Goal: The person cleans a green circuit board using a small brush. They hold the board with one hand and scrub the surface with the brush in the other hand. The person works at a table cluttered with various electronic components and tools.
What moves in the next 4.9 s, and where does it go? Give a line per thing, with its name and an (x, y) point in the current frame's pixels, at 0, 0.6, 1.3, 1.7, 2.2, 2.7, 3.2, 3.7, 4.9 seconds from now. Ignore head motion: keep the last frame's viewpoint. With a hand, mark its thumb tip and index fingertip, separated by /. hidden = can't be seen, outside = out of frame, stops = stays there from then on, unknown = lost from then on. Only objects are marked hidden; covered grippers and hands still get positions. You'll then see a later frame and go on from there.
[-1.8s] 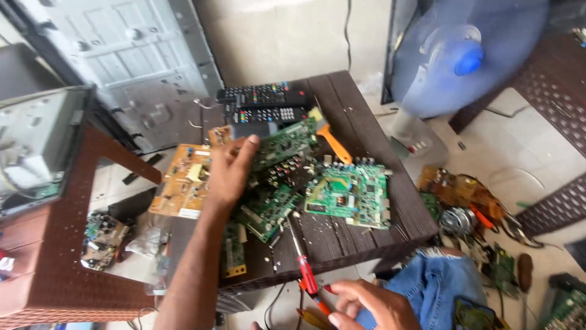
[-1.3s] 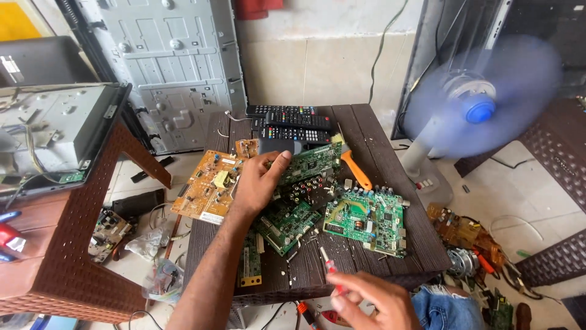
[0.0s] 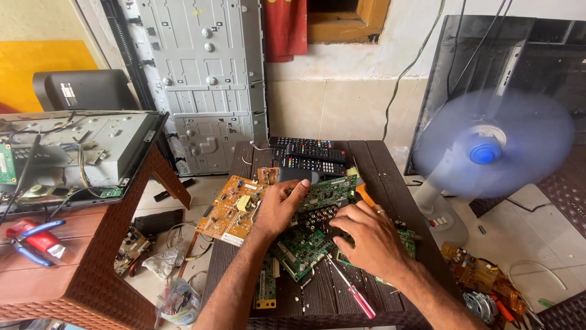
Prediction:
left hand: (308, 182)/(310, 199) (309, 182)/(294, 204) (308, 181)/(301, 207) (303, 179)/(299, 205) (304, 179)/(299, 205) (304, 180)/(304, 202) (301, 179)/(307, 198) (306, 178)/(310, 197) (306, 180)/(311, 196)
right hand: (334, 240)/(332, 223) (336, 232)/(335, 229) (349, 174)/(347, 174) (358, 178)/(348, 178) (346, 187)/(341, 189) (348, 183)/(344, 185) (341, 183)/(336, 183) (335, 184)/(332, 185) (335, 184)/(330, 186)

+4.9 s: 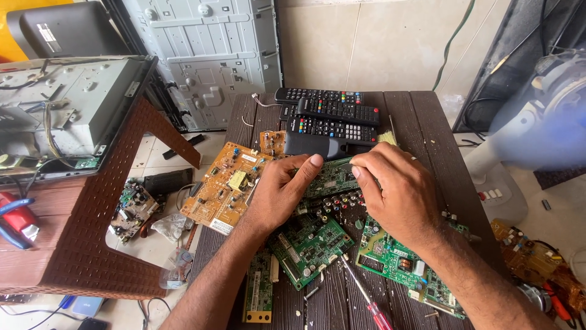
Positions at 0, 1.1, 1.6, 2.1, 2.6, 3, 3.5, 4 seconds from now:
long green circuit board with AV sockets: (331, 183) (345, 182) (349, 183) (346, 178) (336, 187) (331, 183) stops
left hand: (315, 157)/(323, 176) (318, 160)/(287, 189) (320, 162)/(289, 192) (316, 161)/(318, 180) (321, 156)/(309, 190) (321, 159)/(305, 193) (319, 160)/(310, 192) (317, 159)/(319, 187)

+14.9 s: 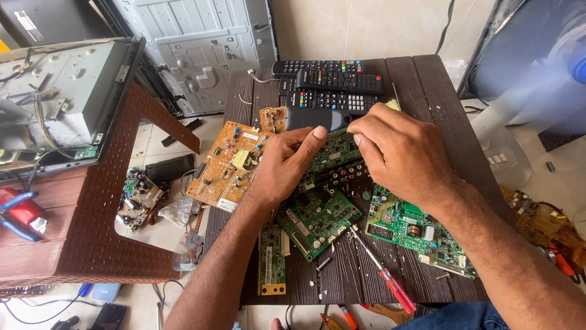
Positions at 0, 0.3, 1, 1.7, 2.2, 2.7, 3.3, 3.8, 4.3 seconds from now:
right hand: (359, 130)/(352, 136) (357, 133)/(352, 139) (361, 129)/(355, 135) (377, 118)/(367, 120) (366, 124)/(365, 123) (366, 125)/(364, 127) stops

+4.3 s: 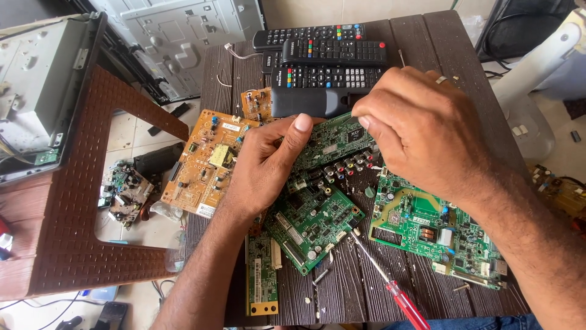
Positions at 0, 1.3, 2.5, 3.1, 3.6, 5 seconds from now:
left hand: (306, 121)/(325, 143) (308, 121)/(329, 140) (308, 120)/(330, 139) (308, 120)/(334, 134) (309, 119)/(329, 141) (307, 116)/(312, 149)
right hand: (365, 109)/(364, 118) (362, 118)/(357, 122) (361, 119)/(355, 126) (360, 119)/(357, 126) (360, 120)/(355, 125) (350, 129)/(350, 134)

